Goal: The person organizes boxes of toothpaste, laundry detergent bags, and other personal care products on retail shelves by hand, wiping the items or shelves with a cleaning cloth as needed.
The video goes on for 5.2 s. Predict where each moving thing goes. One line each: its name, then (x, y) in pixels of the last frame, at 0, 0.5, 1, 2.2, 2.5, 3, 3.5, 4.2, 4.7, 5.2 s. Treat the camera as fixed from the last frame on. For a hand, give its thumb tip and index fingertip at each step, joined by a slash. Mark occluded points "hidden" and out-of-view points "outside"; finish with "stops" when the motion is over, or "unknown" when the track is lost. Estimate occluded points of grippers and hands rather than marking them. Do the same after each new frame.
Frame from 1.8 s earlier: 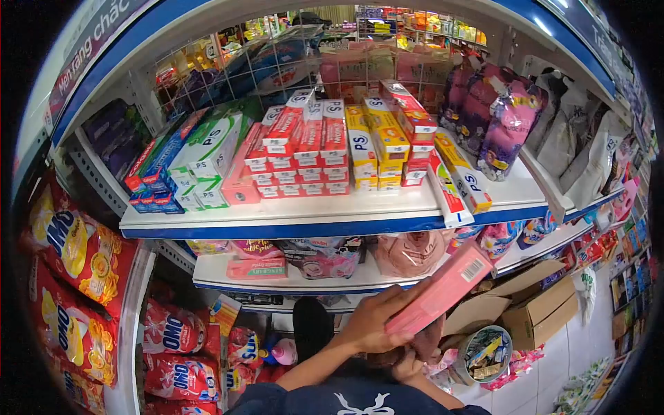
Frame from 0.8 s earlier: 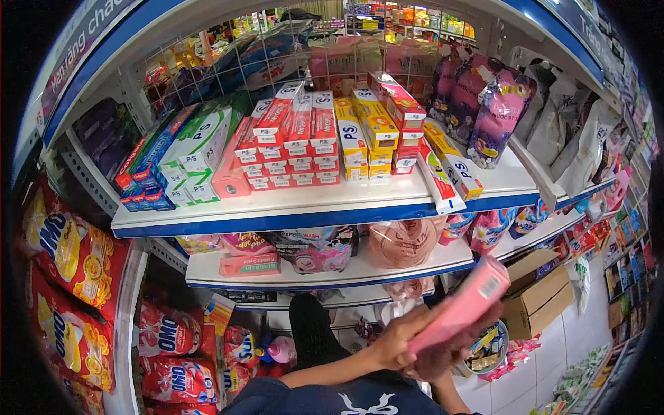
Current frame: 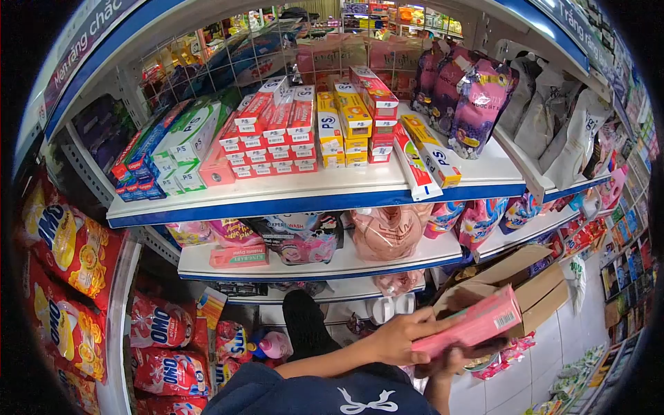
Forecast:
pink toothpaste box: (469, 326) (483, 336) (405, 332) (398, 343) (389, 316) (399, 337) (412, 311) (395, 313) (399, 328) (315, 315)
brown cleaning cloth: (467, 351) (462, 360) (396, 378) (456, 309) (410, 333) (380, 378) (397, 363) (382, 369) (387, 380) (374, 353)
left hand: (428, 366)/(456, 316) (439, 372)/(473, 332) (427, 338)/(416, 269) (402, 340)/(405, 309) (390, 317)/(386, 288) (403, 350)/(406, 303) (417, 336)/(395, 284) (396, 334)/(378, 293) (410, 341)/(390, 292) (339, 326)/(281, 305)
right hand: (472, 348)/(483, 318) (434, 369)/(458, 342) (405, 359)/(425, 331) (418, 347)/(431, 318) (373, 353)/(394, 324) (375, 362)/(372, 337) (391, 361)/(393, 331) (382, 355)/(394, 318) (387, 349)/(396, 323) (385, 336)/(379, 328)

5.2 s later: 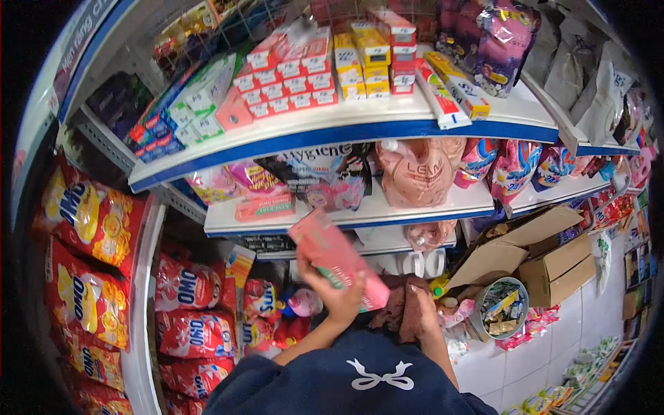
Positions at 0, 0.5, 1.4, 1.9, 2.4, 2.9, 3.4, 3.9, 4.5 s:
pink toothpaste box: (338, 260) (250, 227) (250, 209) (255, 205) (260, 200) stops
pink toothpaste box: (232, 108) (232, 108) (232, 108) (232, 108) (232, 108) (233, 117) (241, 199) (436, 252) (421, 281)
brown cleaning cloth: (400, 306) (419, 290) (442, 297) (432, 284) (419, 290) (415, 297) (397, 286) (439, 286) (448, 243)
left hand: (363, 271)/(301, 248) (252, 215)/(227, 229) (249, 201)/(223, 222) (248, 193)/(224, 207) (243, 122)/(213, 96) (250, 151)/(225, 116) (246, 243)/(215, 232) (412, 275)/(410, 253) (419, 297)/(421, 271)
right hand: (413, 287)/(406, 279) (440, 276)/(425, 270) (463, 276)/(449, 268) (455, 271)/(442, 263) (436, 272)/(423, 268) (421, 280)/(414, 276) (420, 274)/(399, 270) (423, 298)/(432, 264) (450, 260)/(440, 247)

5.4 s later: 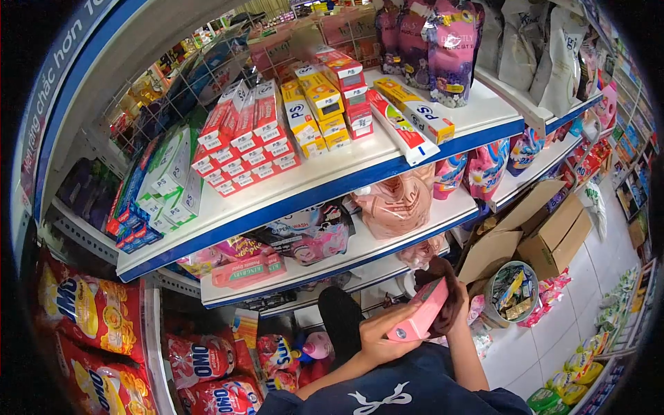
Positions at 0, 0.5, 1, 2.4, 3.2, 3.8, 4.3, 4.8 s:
pink toothpaste box: (420, 311) (441, 299) (436, 278) (440, 310) (412, 314) (418, 319) (362, 300) (286, 284)
brown cleaning cloth: (443, 290) (471, 293) (437, 317) (460, 302) (424, 322) (433, 285) (390, 347) (371, 358)
left hand: (422, 332)/(415, 309) (421, 331)/(409, 299) (426, 328)/(411, 288) (430, 331)/(430, 301) (407, 335)/(402, 311) (411, 341)/(411, 312) (371, 347)/(349, 318) (310, 327)/(264, 294)
right hand: (457, 282)/(439, 269) (493, 276)/(478, 264) (452, 291)/(433, 286) (471, 274)/(462, 264) (430, 303)/(404, 302) (446, 272)/(440, 275) (375, 349)/(377, 307) (368, 359)/(361, 340)

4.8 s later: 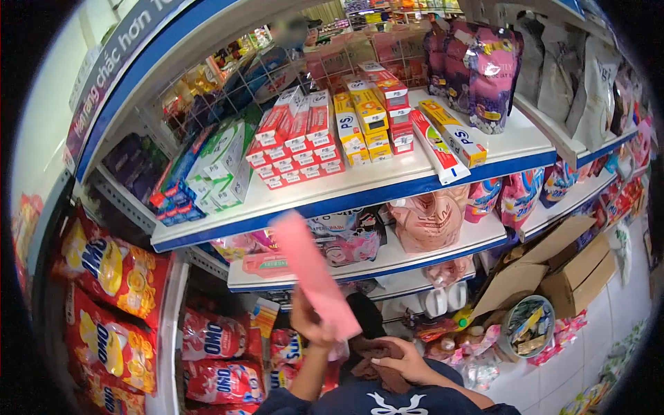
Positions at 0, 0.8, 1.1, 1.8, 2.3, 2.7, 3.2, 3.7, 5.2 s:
pink toothpaste box: (267, 261) (267, 261) (267, 261) (267, 261) (267, 261) (267, 261) (267, 261) (267, 261) (251, 281)
pink toothpaste box: (314, 276) (241, 201) (242, 205) (247, 184) (246, 181) stops
brown cleaning cloth: (378, 361) (384, 353) (383, 356) (391, 350) (394, 349) (394, 348) (396, 347) (399, 345) (402, 345)
left hand: (328, 318)/(292, 282) (248, 227)/(230, 208) (267, 256)/(243, 218) (250, 206)/(235, 190) (242, 201)/(229, 206) (237, 199)/(229, 211) (237, 198)/(229, 208) (238, 195)/(229, 206) (240, 295)/(239, 292)
right hand: (375, 361)/(372, 342) (384, 343)/(381, 335) (383, 341)/(382, 333) (392, 336)/(389, 329) (398, 337)/(393, 331) (398, 335)/(392, 331) (399, 332)/(394, 327) stops

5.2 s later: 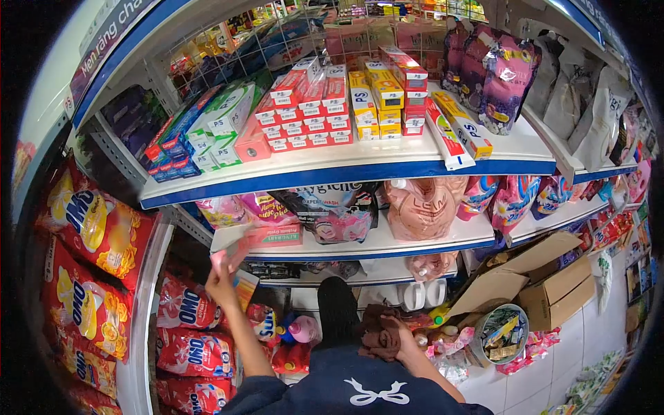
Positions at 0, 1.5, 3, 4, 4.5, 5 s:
pink toothpaste box: (237, 249) (374, 306) (214, 208) (238, 123) (243, 118) (244, 116)
brown cleaning cloth: (381, 332) (386, 354) (491, 261) (420, 297) (416, 328) (417, 331)
left hand: (224, 261)/(223, 259) (361, 299)/(360, 276) (220, 290)/(191, 254) (283, 160)/(226, 150) (295, 152)/(234, 144) (296, 158)/(240, 142)
right hand: (385, 319)/(376, 318) (419, 329)/(393, 314) (487, 252)/(494, 234) (414, 299)/(420, 286) (411, 318)/(412, 312) (423, 315)/(414, 313)

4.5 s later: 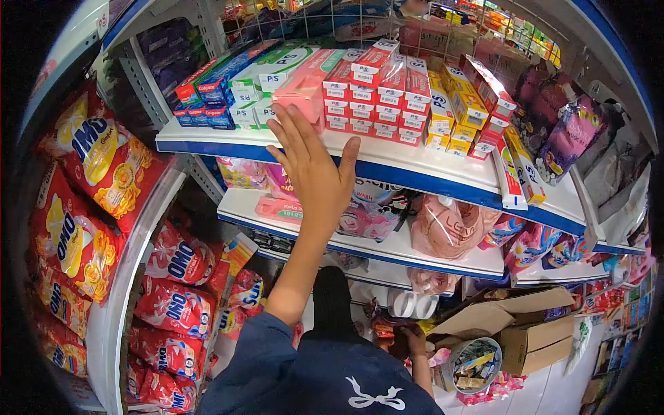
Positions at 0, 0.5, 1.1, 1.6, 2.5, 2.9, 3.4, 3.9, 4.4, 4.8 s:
pink toothpaste box: (279, 210) (279, 210) (279, 210) (281, 210) (406, 324) (424, 329) (427, 338) (407, 324) (307, 229) (301, 70)
brown cleaning cloth: (405, 340) (404, 343) (412, 344) (405, 344) (411, 312) (421, 326) (425, 324) (417, 345) (432, 321) (516, 300)
left hand: (358, 137)/(291, 108) (357, 144)/(299, 108) (338, 198)/(280, 187) (324, 213)/(299, 199) (402, 336)/(405, 311) (415, 345)/(425, 319) (412, 360)/(430, 325) (385, 332)/(393, 297) (267, 306)/(196, 244) (295, 98)/(252, 83)
right hand: (402, 329)/(405, 323) (414, 329)/(406, 324) (430, 333)/(420, 327) (422, 330)/(411, 326) (433, 311)/(415, 299) (439, 320)/(430, 310) (440, 322)/(422, 314) (439, 334)/(432, 321) (456, 309)/(447, 296) (543, 291)/(539, 287)

